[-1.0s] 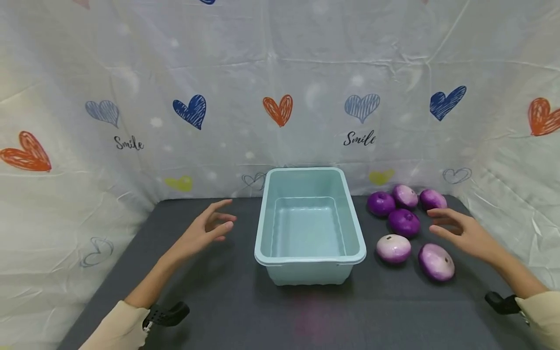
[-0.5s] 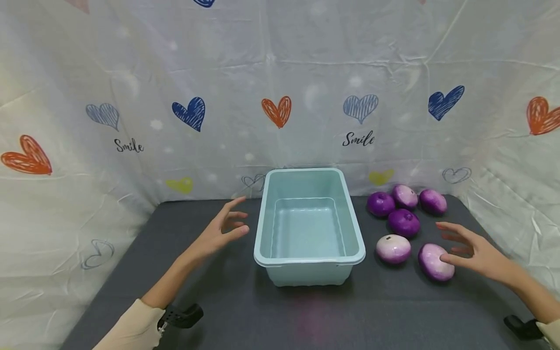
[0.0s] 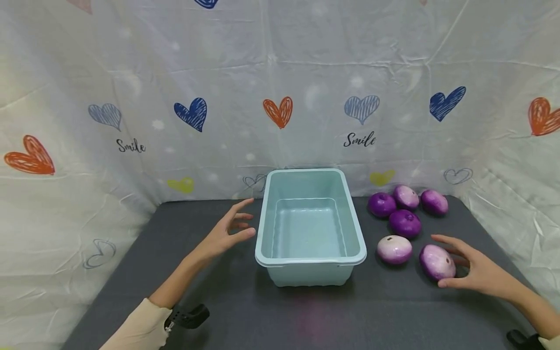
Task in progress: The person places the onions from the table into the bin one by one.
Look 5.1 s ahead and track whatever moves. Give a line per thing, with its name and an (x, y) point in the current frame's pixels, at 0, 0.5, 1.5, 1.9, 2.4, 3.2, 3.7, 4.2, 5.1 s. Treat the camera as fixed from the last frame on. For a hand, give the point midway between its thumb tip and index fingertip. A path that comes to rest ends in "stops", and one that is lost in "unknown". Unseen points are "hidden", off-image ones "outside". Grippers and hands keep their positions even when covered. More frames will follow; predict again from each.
purple and white onion: (437, 262) (438, 261) (428, 228) (414, 217) (398, 207) (371, 192) (353, 192) (337, 194) (294, 254)
left hand: (239, 213) (245, 213) (251, 214) stops
right hand: (414, 255) (411, 255) (405, 226) (395, 214) (377, 204) (353, 189) (335, 189) (319, 192) (350, 194)

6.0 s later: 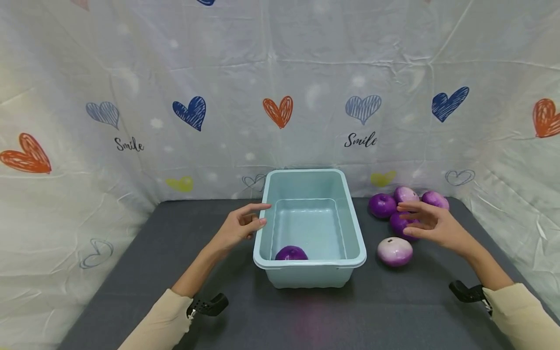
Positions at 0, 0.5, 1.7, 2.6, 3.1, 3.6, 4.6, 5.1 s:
purple and white onion: (395, 252) (395, 252) (395, 251) (398, 233) (394, 219) (382, 206) (355, 195) (338, 198)
right hand: (383, 218) (380, 238) (372, 246) (376, 228) (372, 214) (362, 201) (338, 192) (322, 194)

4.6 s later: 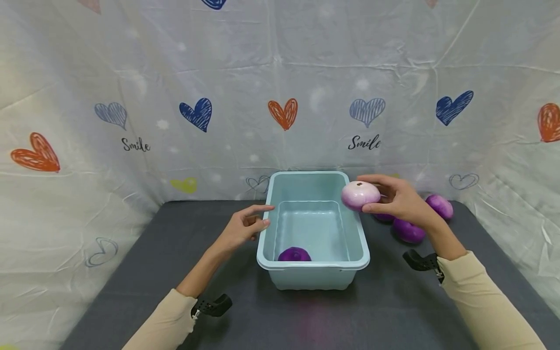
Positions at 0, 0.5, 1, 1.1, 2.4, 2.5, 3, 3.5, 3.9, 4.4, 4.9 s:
purple and white onion: (361, 195) (345, 197) (333, 258) stops
right hand: (341, 194) (326, 195) (330, 195) (335, 195) (398, 217) (399, 218) (400, 225) (392, 224) stops

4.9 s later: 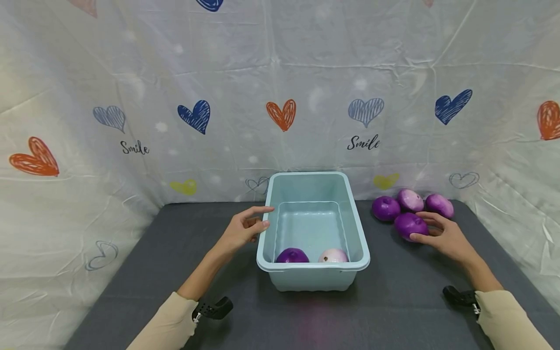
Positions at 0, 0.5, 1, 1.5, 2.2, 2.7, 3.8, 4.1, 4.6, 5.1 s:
purple onion with pale end: (410, 227) (417, 222) (412, 220) (397, 206) (368, 192) (343, 193) (307, 218) stops
right hand: (393, 223) (397, 219) (395, 217) (381, 202) (353, 189) (330, 190) (362, 193) (374, 194) (400, 202) (420, 206)

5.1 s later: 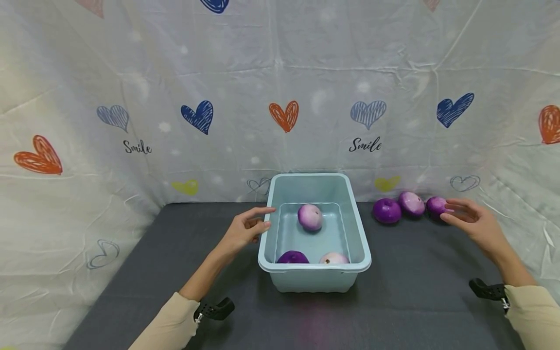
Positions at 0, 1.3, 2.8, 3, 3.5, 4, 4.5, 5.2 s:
purple onion: (437, 207) (437, 207) (445, 209) (446, 210) (436, 213) (439, 206) (414, 208) (382, 201)
right hand: (421, 208) (425, 208) (420, 206) (421, 206) (416, 209) (416, 202) (392, 204) (364, 197)

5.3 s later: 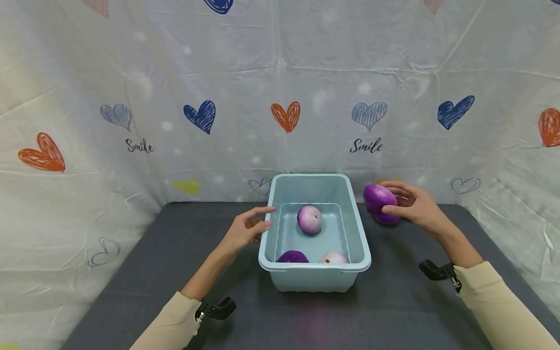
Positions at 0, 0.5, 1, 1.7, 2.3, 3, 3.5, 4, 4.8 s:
purple onion: (380, 198) (366, 192) (346, 194) (296, 238) stops
right hand: (362, 195) (349, 190) (332, 192) (348, 193) (384, 202) (396, 204) (391, 199) (389, 201) (396, 202)

